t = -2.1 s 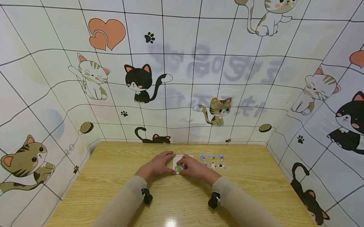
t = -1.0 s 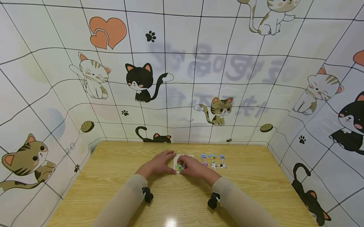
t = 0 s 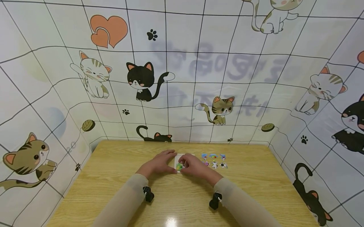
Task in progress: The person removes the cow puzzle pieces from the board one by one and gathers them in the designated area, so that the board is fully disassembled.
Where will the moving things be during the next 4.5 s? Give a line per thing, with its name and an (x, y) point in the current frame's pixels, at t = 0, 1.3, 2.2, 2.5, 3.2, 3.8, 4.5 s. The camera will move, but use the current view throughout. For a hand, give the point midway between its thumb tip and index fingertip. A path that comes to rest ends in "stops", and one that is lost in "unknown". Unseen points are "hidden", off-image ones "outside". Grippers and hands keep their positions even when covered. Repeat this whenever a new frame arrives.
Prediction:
green grass puzzle piece: (180, 167) (196, 170) (205, 169) stops
right hand: (182, 167) (199, 170) (208, 170) stops

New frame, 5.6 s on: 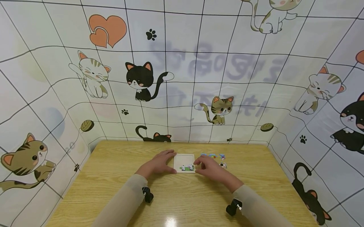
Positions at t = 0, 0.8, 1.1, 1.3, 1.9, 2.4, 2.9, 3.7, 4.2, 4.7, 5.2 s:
green and white cow puzzle piece: (185, 168) (185, 168) (185, 168) (185, 168) (185, 168) (185, 168) (185, 167) (195, 167) (204, 167) (211, 167) (215, 168)
right hand: (197, 168) (184, 169) (185, 170) (185, 170) (185, 169) (185, 169) (185, 168) (196, 168) (205, 168) (211, 169) (215, 170)

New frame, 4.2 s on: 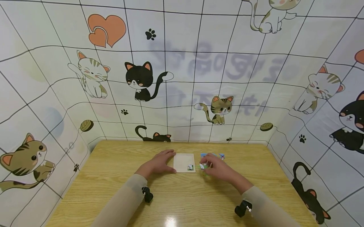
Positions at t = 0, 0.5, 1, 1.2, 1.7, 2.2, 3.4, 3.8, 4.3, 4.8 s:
green and white cow puzzle piece: (204, 166) (211, 167) (215, 168) (215, 168) (216, 169) (215, 172) (215, 173) hidden hidden hidden
right hand: (204, 167) (211, 168) (215, 169) (216, 170) (217, 171) (216, 173) (215, 173) (212, 170) (204, 166) (193, 168)

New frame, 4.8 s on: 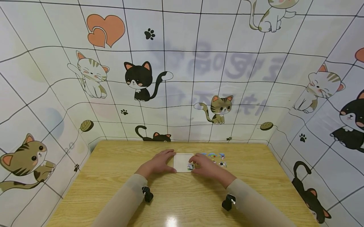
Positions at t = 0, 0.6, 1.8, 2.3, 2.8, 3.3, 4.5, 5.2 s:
white cow corner puzzle piece: (191, 167) (191, 167) (190, 167) (191, 166) (194, 165) (199, 166) (215, 167) (223, 168)
right hand: (193, 167) (190, 169) (191, 169) (192, 168) (194, 167) (199, 167) (215, 168) (223, 169)

